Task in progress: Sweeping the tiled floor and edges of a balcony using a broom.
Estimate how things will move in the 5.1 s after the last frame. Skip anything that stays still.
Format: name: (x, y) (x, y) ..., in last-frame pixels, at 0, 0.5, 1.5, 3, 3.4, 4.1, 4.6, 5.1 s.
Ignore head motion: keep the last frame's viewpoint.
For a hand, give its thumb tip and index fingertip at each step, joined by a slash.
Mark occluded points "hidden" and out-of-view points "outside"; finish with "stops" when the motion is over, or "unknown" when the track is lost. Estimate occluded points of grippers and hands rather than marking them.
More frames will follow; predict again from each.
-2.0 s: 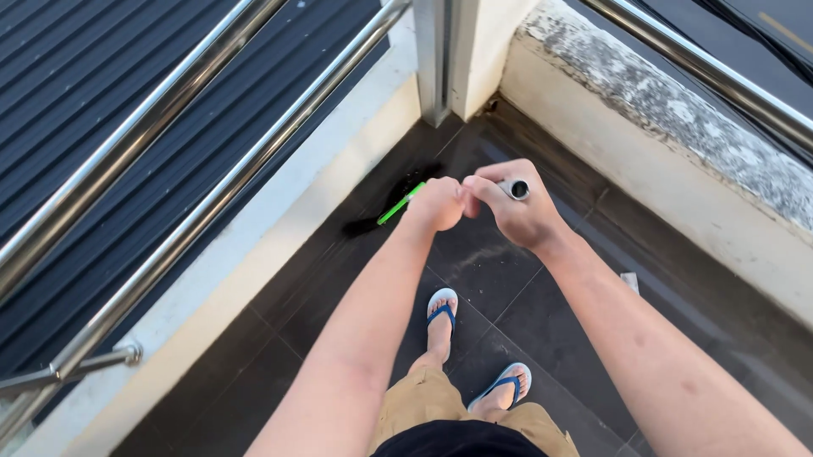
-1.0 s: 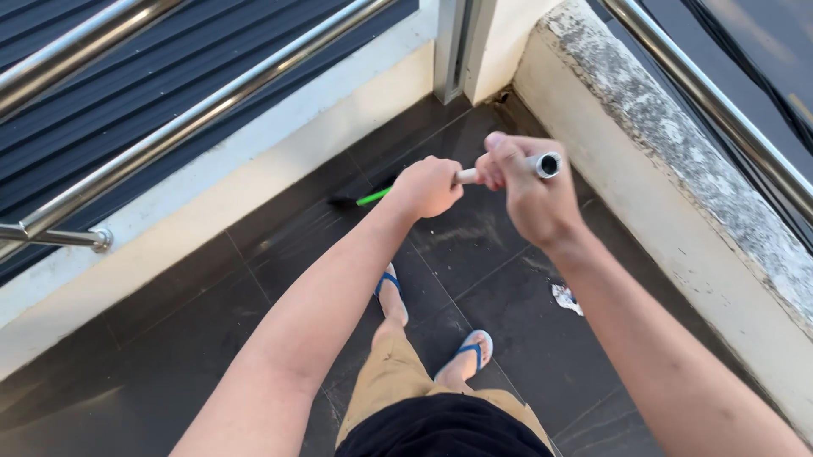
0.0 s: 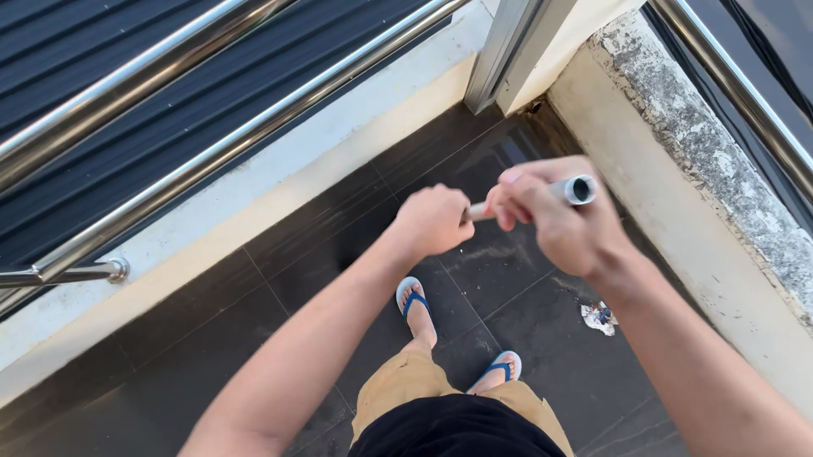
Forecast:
broom with green head and white handle: (445, 218) (436, 184) (667, 376) (655, 308) (555, 198) (663, 269) (699, 228) (617, 113)
left hand: (465, 223)/(461, 223) (457, 197)/(453, 193) (651, 355)/(643, 346) (642, 303)/(629, 296) (543, 219)/(543, 206) (664, 281)/(661, 272) (673, 237)/(669, 225) (602, 142)/(592, 135)
right hand: (513, 176)/(516, 218) (488, 189)/(482, 212) outside/(799, 440) outside/(793, 352) (632, 240)/(621, 247) (800, 256)/(792, 305) outside (713, 105)/(689, 120)

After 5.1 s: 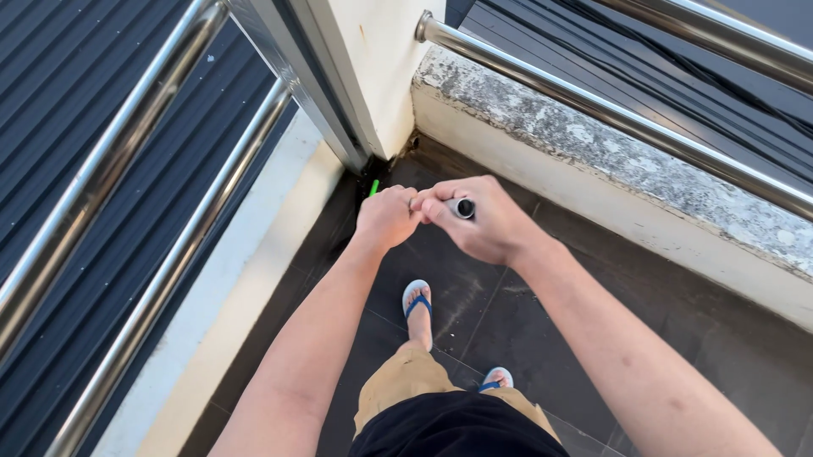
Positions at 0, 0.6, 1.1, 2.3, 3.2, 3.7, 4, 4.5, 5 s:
broom with green head and white handle: (396, 204) (482, 205) (362, 197) (429, 283) (376, 286) (416, 350) (434, 379) (338, 292) (354, 273)
left hand: (422, 210)/(412, 206) (505, 219)/(497, 216) (395, 206)/(387, 209) (440, 270)/(432, 268) (398, 259)/(388, 266) (436, 319)/(433, 316) (454, 340)/(448, 345) (376, 262)/(364, 267) (384, 262)/(377, 260)
right hand: (428, 203)/(424, 216) (537, 153)/(551, 194) (389, 191)/(393, 208) (474, 303)/(481, 317) (407, 291)/(414, 311) (420, 334)/(449, 352) (427, 367)/(462, 393) (346, 287)/(364, 308) (361, 264)/(387, 286)

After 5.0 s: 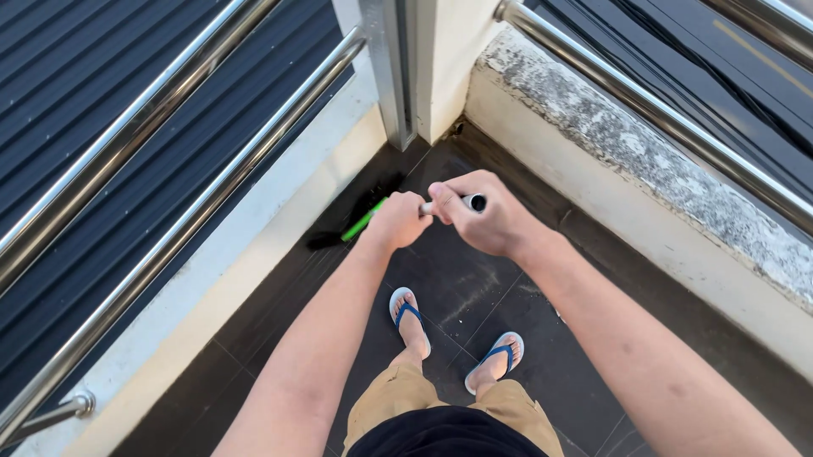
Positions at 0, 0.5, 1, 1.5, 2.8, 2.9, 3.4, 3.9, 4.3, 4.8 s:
broom with green head and white handle: (406, 213) (554, 241) (595, 146) (609, 134) (675, 167) (694, 173) (706, 143) (696, 171) (756, 197) (702, 143)
left hand: (428, 217)/(421, 215) (555, 238)/(542, 235) (594, 158)/(580, 153) (591, 160)/(585, 162) (648, 196)/(642, 192) (674, 199)/(668, 195) (680, 175)/(667, 168) (670, 193)/(666, 191) (723, 225)/(710, 219) (681, 170)/(672, 166)
right hand: (434, 189)/(452, 218) (640, 188)/(641, 236) (766, 104)/(728, 154) (743, 108)/(725, 142) outside/(806, 184) outside outside outside outside outside/(810, 146)

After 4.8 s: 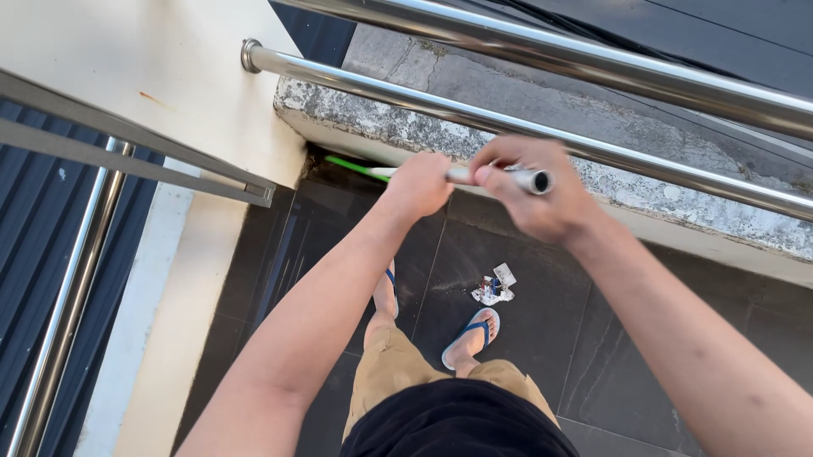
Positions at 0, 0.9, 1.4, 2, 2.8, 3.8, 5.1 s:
broom with green head and white handle: (426, 174) (447, 194) (406, 190) (506, 255) (484, 339) (546, 410) outside
left hand: (450, 181)/(445, 178) (475, 202)/(465, 193) (425, 199)/(420, 193) (526, 255)/(521, 245) (515, 301)/(497, 301) (548, 366)/(537, 359) (471, 418)/(458, 417)
right hand: (483, 175)/(474, 178) (532, 188)/(512, 212) (468, 193)/(459, 208) (611, 288)/(591, 294) (571, 404)/(558, 401) (604, 429)/(637, 446) outside

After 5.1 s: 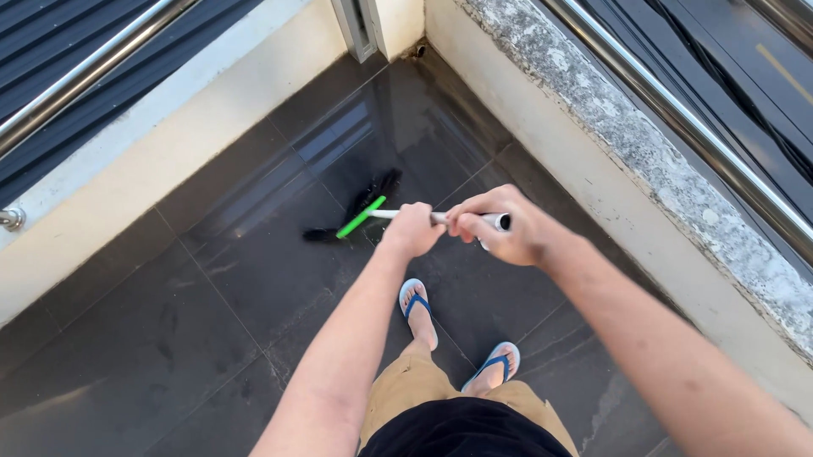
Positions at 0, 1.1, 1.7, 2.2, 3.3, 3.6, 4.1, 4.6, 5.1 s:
broom with green head and white handle: (417, 216) (518, 234) (575, 205) (611, 208) (659, 233) (708, 236) (633, 207) (704, 242) (629, 211)
left hand: (441, 226)/(429, 225) (520, 241)/(501, 239) (582, 220)/(557, 220) (612, 232)/(597, 225) (652, 254)/(638, 246) (687, 259)/(671, 250) (617, 228)/(597, 219) (693, 263)/(671, 255) (613, 232)/(600, 225)
right hand: (466, 222)/(452, 228) (593, 270)/(573, 258) (680, 217)/(650, 218) (706, 239)/(688, 244) (779, 269)/(748, 267) outside (737, 242)/(714, 242) outside (727, 255)/(705, 250)

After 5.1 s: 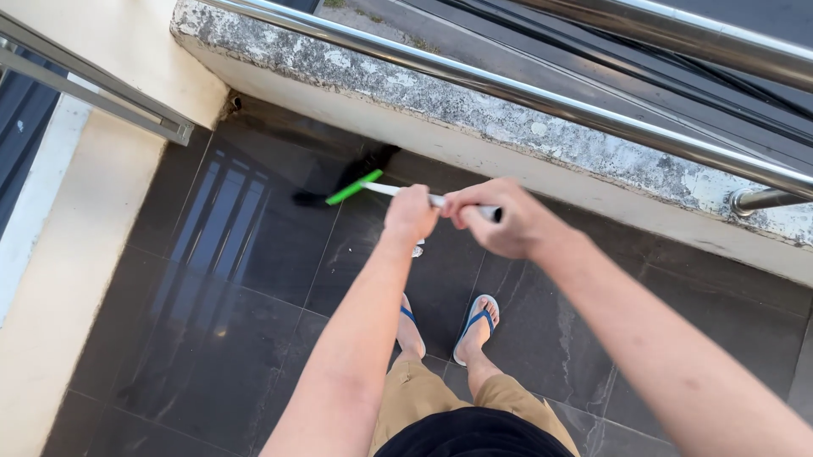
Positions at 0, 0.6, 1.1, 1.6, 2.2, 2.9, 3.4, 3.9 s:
broom with green head and white handle: (414, 196) (388, 184) (393, 220) (366, 200) (459, 235) (486, 247) (374, 213) (316, 296)
left hand: (437, 206)/(426, 204) (429, 189)/(410, 192) (428, 230)/(419, 224) (398, 206)/(386, 207) (490, 247)/(482, 240) (501, 267)/(498, 263) (423, 211)/(409, 208) (352, 275)/(339, 279)
right hand: (472, 215)/(454, 219) (434, 196)/(422, 206) (438, 227)/(437, 244) (400, 226)/(387, 233) (527, 256)/(509, 279) (533, 292)/(521, 298) (432, 207)/(424, 229) (326, 263)/(351, 286)

